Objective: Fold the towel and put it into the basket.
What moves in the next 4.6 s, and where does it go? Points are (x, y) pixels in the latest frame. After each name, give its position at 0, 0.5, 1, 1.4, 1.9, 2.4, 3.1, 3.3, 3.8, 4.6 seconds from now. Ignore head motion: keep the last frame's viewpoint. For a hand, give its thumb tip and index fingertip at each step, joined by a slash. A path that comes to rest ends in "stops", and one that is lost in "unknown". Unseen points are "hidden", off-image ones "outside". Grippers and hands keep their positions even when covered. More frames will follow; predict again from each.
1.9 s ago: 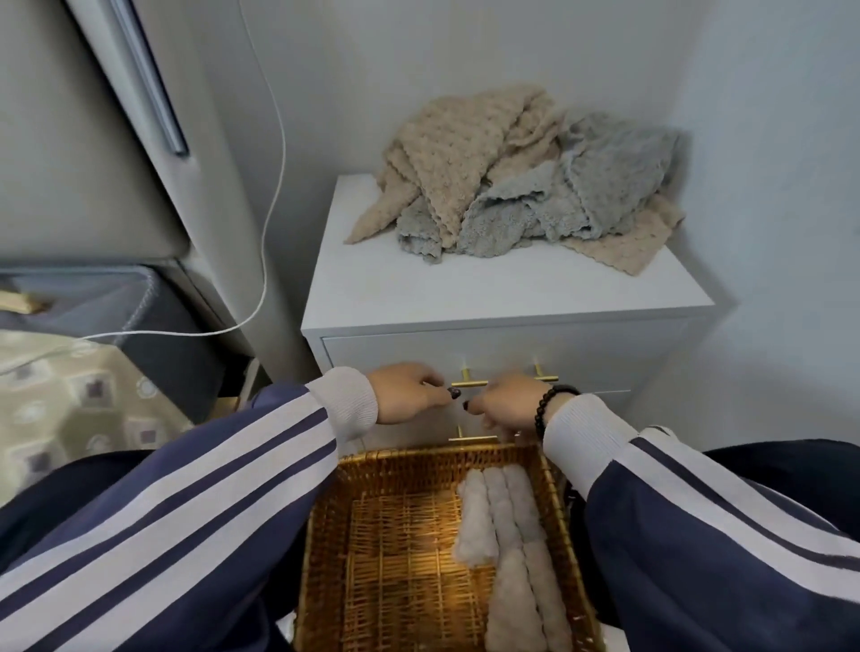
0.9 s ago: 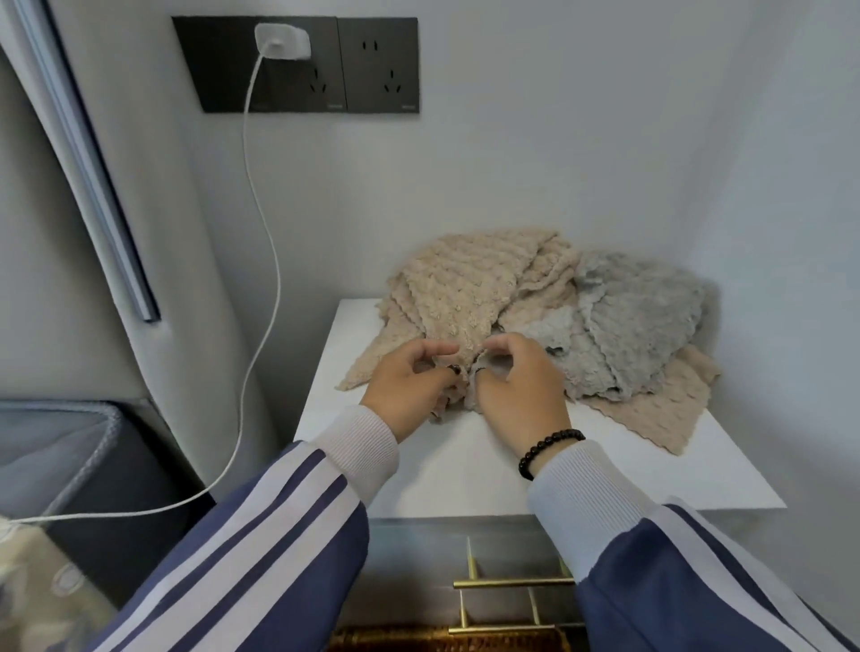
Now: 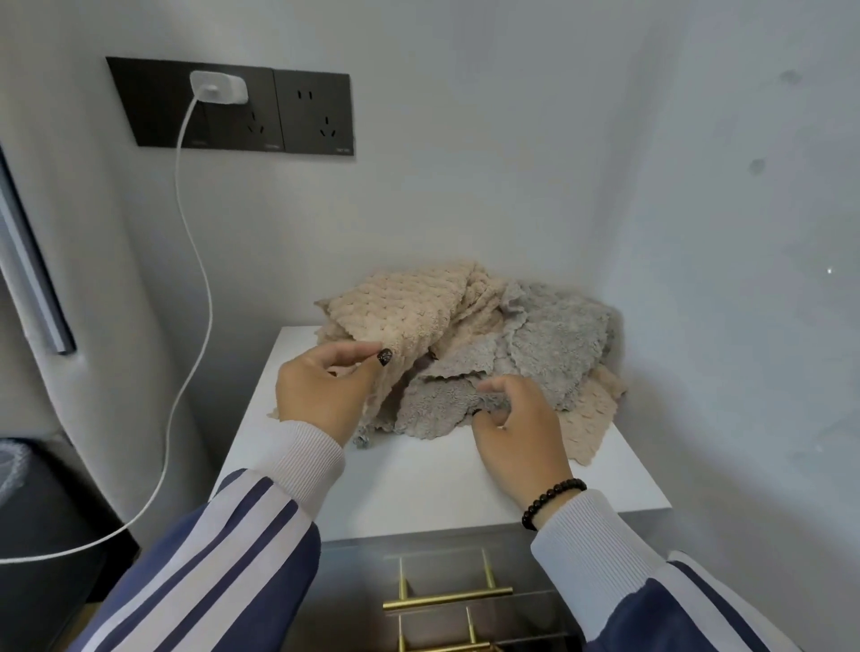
beige textured towel: (390, 316) (373, 484) (348, 512) (356, 450) (403, 468) (402, 386) (410, 593) (396, 430) (394, 423) (378, 505)
left hand: (376, 354)/(376, 343) (339, 437)/(355, 416) (303, 545)/(284, 499) (283, 521)/(266, 445) (251, 446)/(274, 417) (278, 264)/(280, 271) (258, 435)/(260, 466) (247, 299)/(252, 297) (203, 516)/(220, 485) (220, 469)/(230, 493)
right hand: (481, 406)/(472, 381) (440, 411)/(432, 371) (332, 510)/(359, 407) (407, 399)/(414, 390) (479, 434)/(461, 396) (521, 301)/(493, 251) (534, 463)/(539, 466) (532, 273)/(532, 297) (583, 483)/(577, 496) (490, 437)/(482, 439)

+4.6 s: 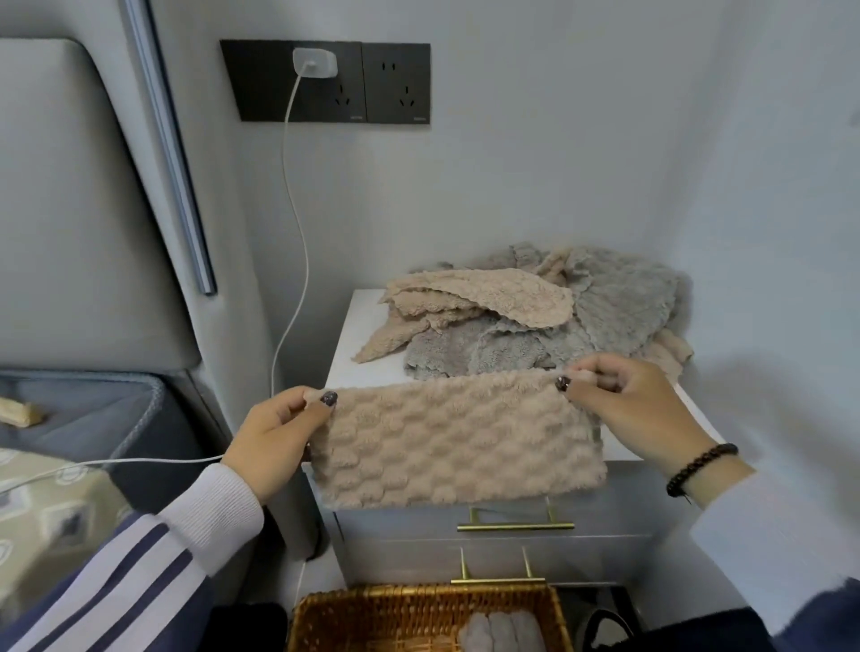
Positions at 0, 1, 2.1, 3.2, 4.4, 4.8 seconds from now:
beige textured towel: (457, 438) (452, 433) (451, 430) (490, 407) (460, 427) (461, 426)
left hand: (327, 397)/(335, 418) (363, 395)/(362, 374) (443, 495)/(433, 416) (367, 364)/(378, 351) (349, 361)/(345, 391) (347, 363)/(341, 396)
right hand: (564, 381)/(557, 381) (526, 366)/(531, 340) (473, 477)/(473, 406) (599, 348)/(597, 341) (551, 393)/(574, 415) (566, 380)/(556, 387)

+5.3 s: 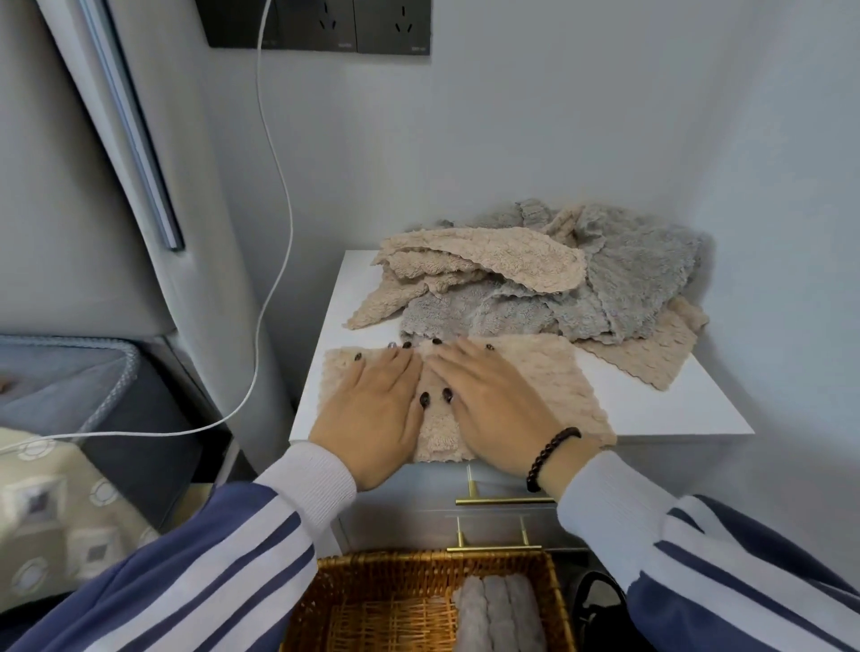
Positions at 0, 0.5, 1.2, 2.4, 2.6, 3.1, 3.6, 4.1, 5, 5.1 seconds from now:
beige textured towel: (450, 399) (458, 401) (482, 406) (442, 395) (435, 394) (441, 397) (454, 402) (472, 408) (501, 393) (488, 383)
left hand: (422, 398)/(421, 344) (395, 396)/(376, 338) (447, 409)/(452, 356) (390, 411)/(379, 364) (363, 394)/(371, 369) (417, 376)/(419, 328) (415, 385)/(417, 338) (429, 388)/(432, 341) (476, 420)/(485, 397) (453, 410)/(469, 386)
right hand: (452, 387)/(427, 347) (504, 373)/(519, 325) (563, 388)/(568, 396) (391, 377)/(399, 353) (415, 363)/(399, 348) (457, 368)/(449, 337) (472, 361)/(470, 338) (508, 365)/(522, 357) (524, 434)/(510, 382) (522, 405)/(505, 370)

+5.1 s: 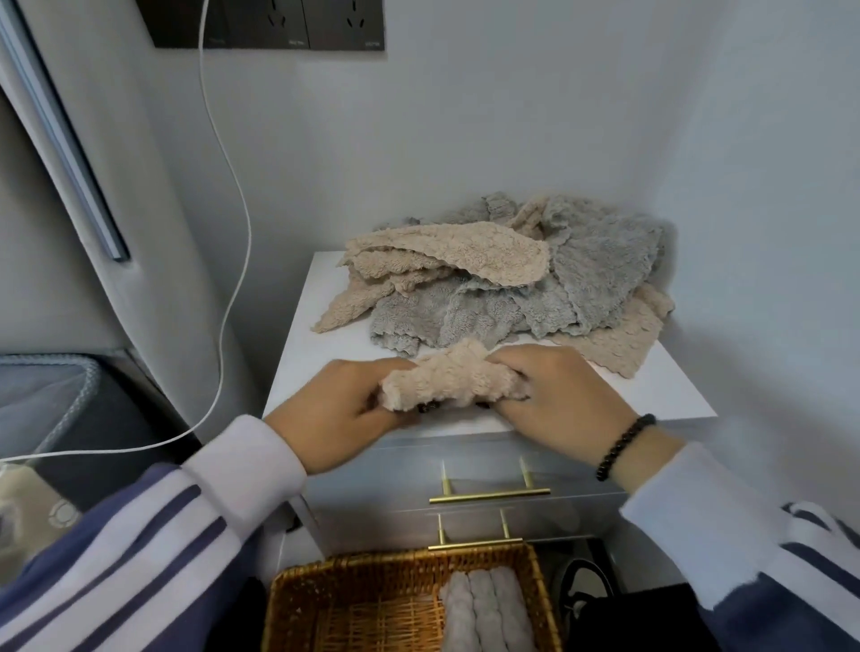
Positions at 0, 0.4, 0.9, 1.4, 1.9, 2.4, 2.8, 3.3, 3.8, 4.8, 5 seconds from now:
beige textured towel: (453, 380) (419, 374) (418, 402) (422, 407) (428, 382) (429, 378) (430, 382) (420, 452) outside outside outside
left hand: (416, 410)/(433, 384) (365, 405)/(389, 378) (368, 455)/(385, 400) (360, 446)/(392, 407) (380, 369)/(369, 385) (385, 362)/(365, 354) (403, 387)/(409, 349) (378, 472)/(399, 414) (393, 635)/(417, 613) outside outside
right hand: (489, 400)/(471, 366) (491, 391)/(448, 371) (481, 441)/(468, 424) (472, 462)/(472, 434) (458, 372)/(484, 372) (463, 337)/(491, 330) (458, 377)/(445, 350) (467, 484)/(457, 429) outside/(444, 624) outside outside

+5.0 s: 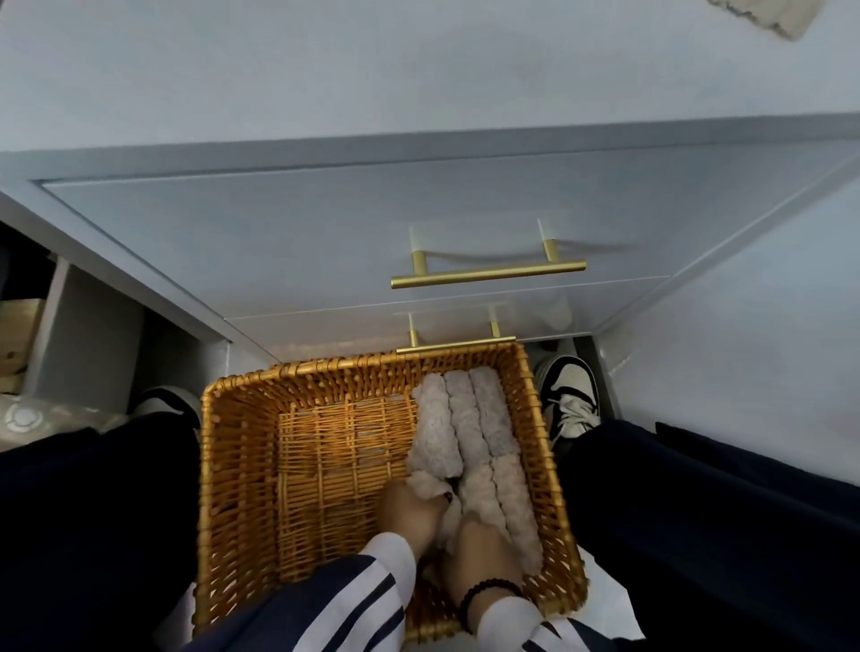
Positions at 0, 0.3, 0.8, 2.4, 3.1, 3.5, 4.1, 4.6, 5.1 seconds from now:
beige textured towel: (441, 505) (442, 514) (441, 524) (451, 512) (453, 507) (448, 512) (446, 549) outside outside
left hand: (443, 500)/(435, 502) (420, 478)/(367, 485) (447, 493)/(459, 493) (451, 422)/(446, 385) (484, 424)/(471, 399) (485, 361)/(479, 395) (435, 371)/(441, 388) (428, 330)/(417, 363) (331, 47)/(366, 42)
right hand: (432, 549)/(451, 530) (440, 539)/(453, 529) (441, 540)/(453, 503) (445, 545)/(430, 488) (433, 542)/(428, 493) (399, 539)/(411, 487) (431, 512)/(436, 485) (466, 386)/(467, 379) (499, 7)/outside

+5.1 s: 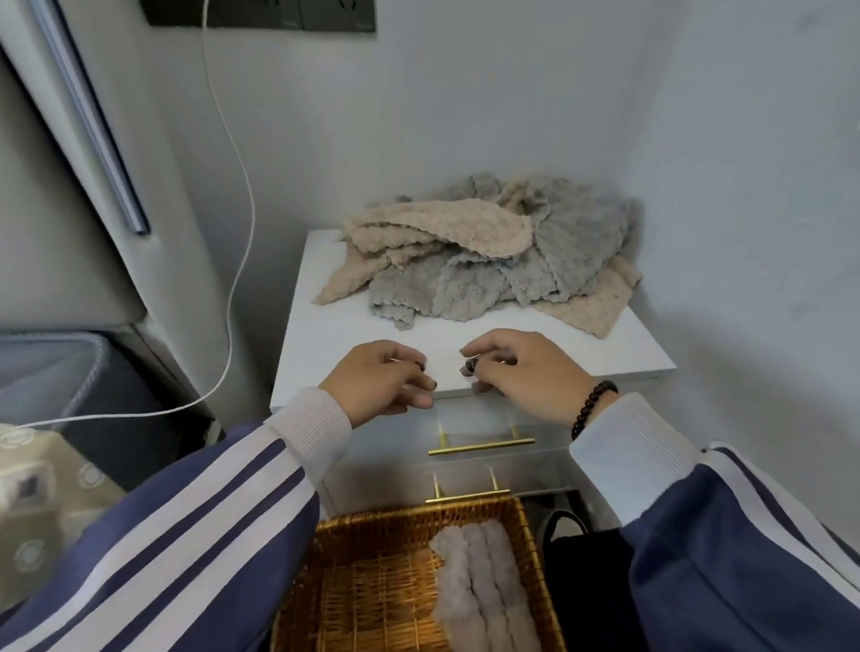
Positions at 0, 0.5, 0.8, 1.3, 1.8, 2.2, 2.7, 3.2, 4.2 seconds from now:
gray textured towel: (544, 253) (544, 253) (544, 253) (523, 250) (515, 222) (515, 260) (469, 336) (468, 333) (454, 423)
left hand: (417, 369)/(427, 362) (405, 301)/(418, 289) (410, 296)/(417, 277) (447, 292)/(429, 258) (505, 278)/(471, 211) (486, 256)/(449, 247) (423, 304)/(414, 235) (428, 326)/(427, 307) (398, 312)/(375, 324)
right hand: (471, 361)/(457, 351) (504, 245)/(510, 207) (488, 261)/(501, 205) (494, 219)/(496, 211) (556, 141)/(562, 128) (629, 117)/(631, 135) (498, 196)/(493, 205) (542, 160)/(542, 179) (509, 331)/(496, 322)

